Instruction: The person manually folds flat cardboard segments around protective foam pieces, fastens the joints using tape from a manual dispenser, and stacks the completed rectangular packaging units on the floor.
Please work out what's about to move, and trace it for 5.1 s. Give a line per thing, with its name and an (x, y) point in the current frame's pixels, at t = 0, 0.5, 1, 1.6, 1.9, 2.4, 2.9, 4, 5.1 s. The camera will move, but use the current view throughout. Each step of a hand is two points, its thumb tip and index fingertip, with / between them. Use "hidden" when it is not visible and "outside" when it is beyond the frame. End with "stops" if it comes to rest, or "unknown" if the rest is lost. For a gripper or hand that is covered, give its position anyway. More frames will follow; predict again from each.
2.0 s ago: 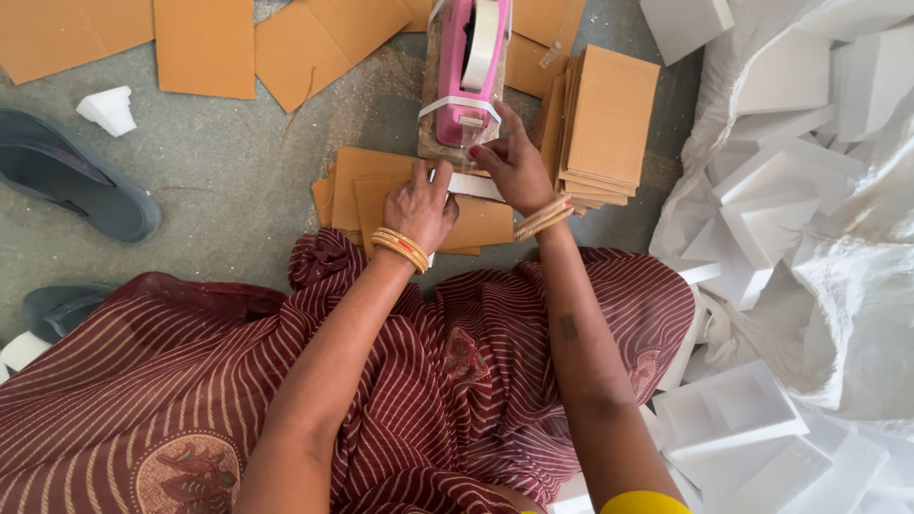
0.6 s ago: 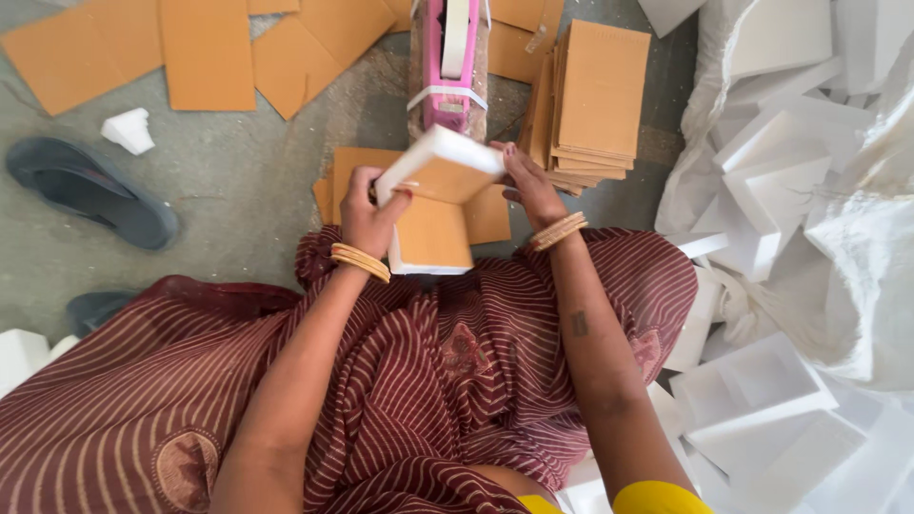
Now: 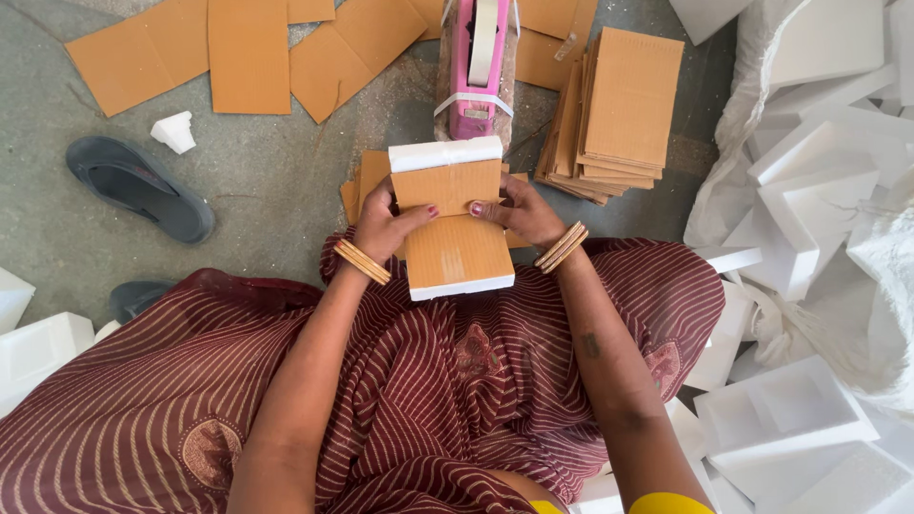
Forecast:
white foam corner with taped cardboard: (451, 218) (450, 226) (453, 232) (443, 211) (452, 212) (527, 254) hidden hidden hidden
white L-shaped foam piece: hidden hidden hidden hidden hidden hidden hidden (752, 154) (495, 204)
long brown cardboard sheet: (384, 196) (384, 196) (384, 196) (384, 196) (384, 196) (384, 196) (384, 196) (465, 215) (409, 216)
left hand: (435, 208)/(423, 183) (454, 216)/(413, 176) (455, 223)/(416, 171) (416, 195)/(367, 132) (423, 199)/(378, 137) (418, 252)/(412, 212) (421, 238)/(412, 196) (421, 224)/(408, 188) (398, 191)/(389, 169)
right hand: (475, 209)/(471, 187) (473, 202)/(479, 167) (449, 220)/(472, 165) (475, 218)/(493, 201) (478, 213)/(498, 188) (548, 220)/(556, 185) unknown

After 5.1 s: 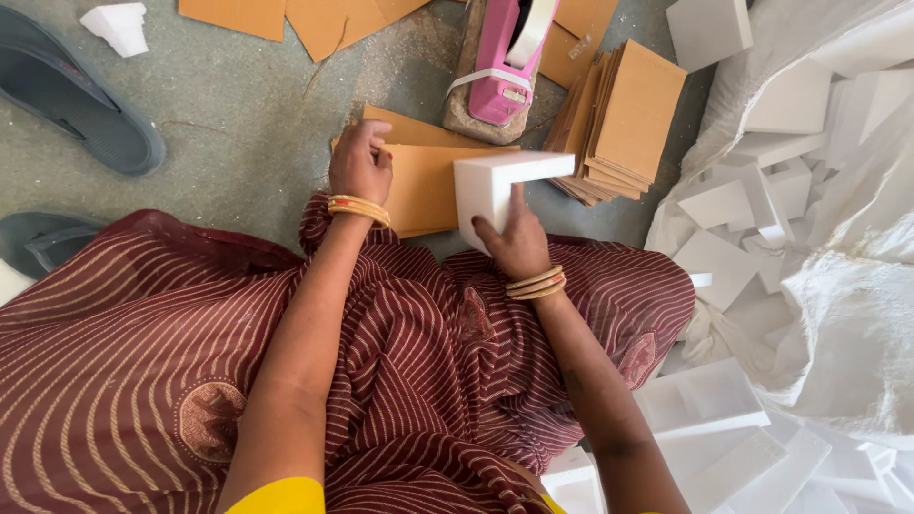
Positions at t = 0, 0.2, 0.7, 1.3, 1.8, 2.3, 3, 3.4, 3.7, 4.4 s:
white L-shaped foam piece: (500, 188) (532, 195) (551, 186) (549, 195) (498, 167) (496, 204) (484, 196) (481, 202) (490, 208) (487, 215)
long brown cardboard sheet: (426, 187) (435, 178) (446, 181) (443, 176) (431, 174) (416, 170) (412, 170) (418, 167) (453, 157) (487, 175)
left hand: (386, 155)/(383, 129) (369, 141)/(362, 117) (389, 157)/(393, 127) (371, 205)/(383, 188) (379, 183)/(363, 150) (385, 181)/(372, 166) (390, 180)/(383, 166) (389, 175)/(382, 162) (456, 203)/(445, 177) (471, 230)/(444, 159)
right hand: (478, 221)/(509, 180) (509, 219)/(532, 188) (529, 212)/(561, 185) (528, 221)/(556, 190) (479, 212)/(505, 172) (485, 203)/(504, 172) (476, 164)/(496, 162) (476, 172)/(493, 168) (478, 166)/(490, 166) (502, 188)/(514, 158)

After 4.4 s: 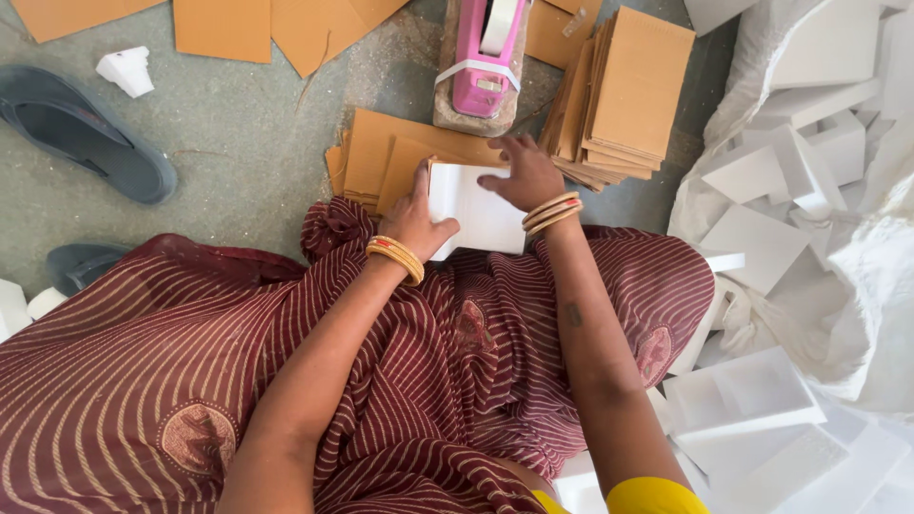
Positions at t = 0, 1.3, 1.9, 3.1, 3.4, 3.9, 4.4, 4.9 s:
white L-shaped foam piece: (471, 208) (480, 165) (475, 184) (445, 182) (448, 175) (454, 169) (455, 180) (449, 180)
short brown cardboard sheet: (641, 83) (641, 83) (641, 83) (641, 83) (641, 83) (641, 83) (635, 102) (500, 218)
left hand: (453, 226)/(420, 156) (451, 205)/(430, 168) (461, 163)/(474, 131) (435, 166)/(432, 124) (436, 161)/(431, 125) (438, 159)/(437, 121) (446, 162)/(439, 132) (449, 166)/(443, 138)
right hand: (484, 179)/(497, 146) (500, 181)/(513, 160) (472, 194)/(502, 185) (459, 171)/(465, 132) (568, 103)/(586, 47) (627, 94)/(653, 10) (644, 99)/(683, 66) (553, 209)/(544, 184)

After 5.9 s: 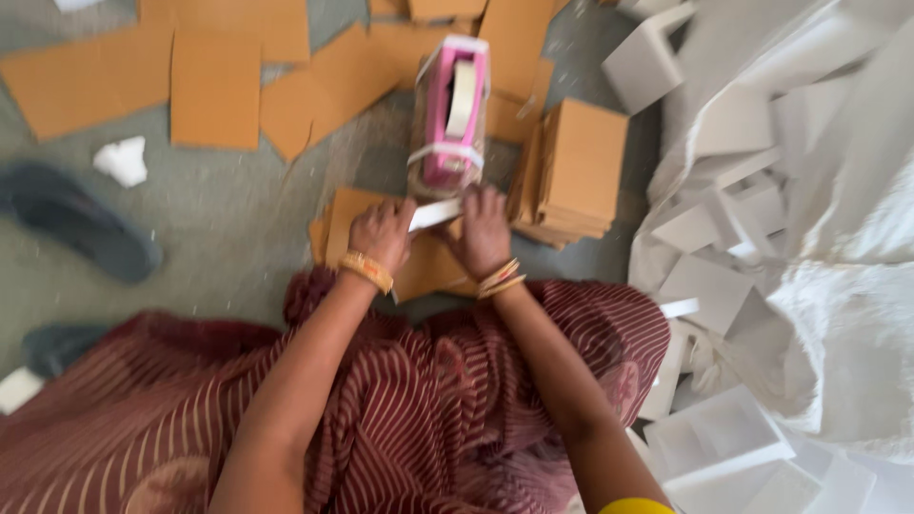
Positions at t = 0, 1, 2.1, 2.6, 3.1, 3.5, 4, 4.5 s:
white L-shaped foam piece: (433, 217) (426, 223) (429, 224) (428, 225) (443, 224) (447, 227) (445, 222) (454, 222)
left hand: (412, 234)/(409, 207) (424, 239)/(397, 215) (411, 240)/(396, 219) (410, 238)/(393, 214) (425, 234)/(423, 203) (426, 235)/(423, 207) (420, 230)/(423, 205) (430, 232)/(430, 203)
right hand: (436, 233)/(463, 185) (439, 239)/(458, 207) (430, 241)/(456, 207) (440, 238)/(455, 209) (446, 235)/(460, 208) (479, 223)/(469, 195) (460, 188)/(458, 195) (448, 240)/(448, 245)

